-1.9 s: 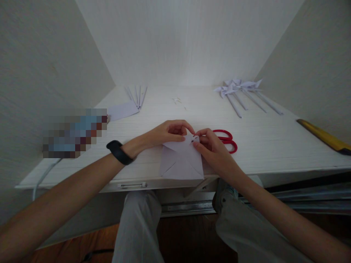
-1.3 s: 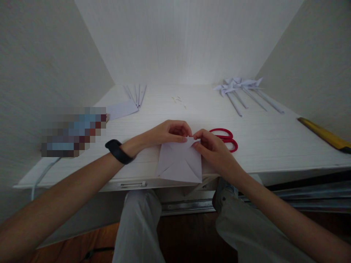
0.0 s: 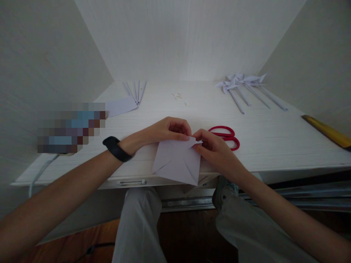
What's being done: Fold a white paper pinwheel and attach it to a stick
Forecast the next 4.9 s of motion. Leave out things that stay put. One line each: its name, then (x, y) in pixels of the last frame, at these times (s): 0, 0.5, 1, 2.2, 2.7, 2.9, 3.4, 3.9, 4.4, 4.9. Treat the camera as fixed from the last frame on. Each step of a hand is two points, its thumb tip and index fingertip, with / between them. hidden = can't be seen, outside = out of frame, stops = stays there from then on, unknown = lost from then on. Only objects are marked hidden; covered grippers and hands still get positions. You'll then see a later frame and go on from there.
white paper square with diagonal slits: (178, 159) (178, 160) (178, 161) (179, 162) (179, 161) (179, 161) (180, 161) (180, 159) (176, 152) (179, 144)
left hand: (191, 140)/(189, 139) (189, 141)/(189, 141) (190, 141)/(190, 142) (189, 142)/(191, 143) (189, 142)/(191, 142) (190, 142)/(191, 142) (190, 142)/(187, 142) (192, 139)/(182, 140) (186, 128)/(176, 131) (186, 127)/(185, 124)
right hand: (194, 145)/(191, 144) (192, 145)/(191, 144) (192, 145)/(192, 146) (193, 146)/(191, 147) (193, 145)/(191, 146) (193, 144)/(192, 144) (188, 141)/(193, 148) (190, 142)/(192, 147) (189, 139)/(190, 143) (194, 135)/(194, 138)

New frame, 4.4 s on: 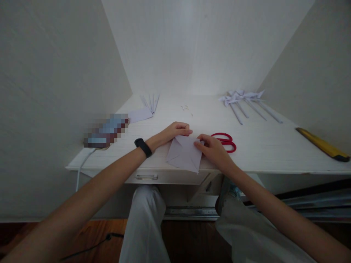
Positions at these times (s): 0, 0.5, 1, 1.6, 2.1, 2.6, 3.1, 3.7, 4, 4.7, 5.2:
white paper square with diagonal slits: (184, 152) (187, 146) (189, 141) (189, 140) (188, 137) (189, 135) (190, 136) (190, 143) (190, 146) stops
left hand: (193, 133)/(185, 136) (193, 133)/(192, 130) (194, 134)/(190, 132) (193, 134)/(191, 132) (192, 132)/(191, 130) (191, 131)/(191, 128) (190, 129)/(191, 128) (191, 129)/(192, 129) (191, 133)/(189, 134) (190, 132)/(194, 131) (191, 134)/(191, 134)
right hand: (195, 143)/(196, 146) (199, 139)/(199, 142) (200, 140)/(202, 136) (202, 139)/(203, 142) (202, 137)/(203, 138) (197, 142)/(197, 143) (202, 139)/(201, 140) (198, 144)/(197, 142) (202, 139)/(201, 138) (200, 142)/(200, 139) (206, 137)/(202, 136)

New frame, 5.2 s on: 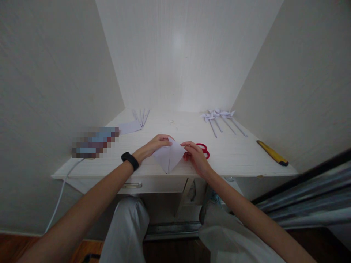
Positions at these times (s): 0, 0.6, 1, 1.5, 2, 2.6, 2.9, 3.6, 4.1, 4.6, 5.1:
white paper square with diagonal slits: (169, 155) (169, 155) (169, 156) (169, 158) (169, 159) (169, 160) stops
left hand: (173, 145)/(174, 144) (175, 147)/(176, 146) (175, 148)/(176, 147) (177, 149)/(177, 149) (176, 149)/(177, 150) (176, 149)/(176, 150) stops
right hand: (185, 147)/(182, 146) (181, 147)/(181, 146) (179, 149)/(181, 148) (179, 152)/(179, 149) (178, 152)/(178, 151) (178, 152)/(178, 152) (178, 153)/(178, 151) (178, 153)/(178, 152) stops

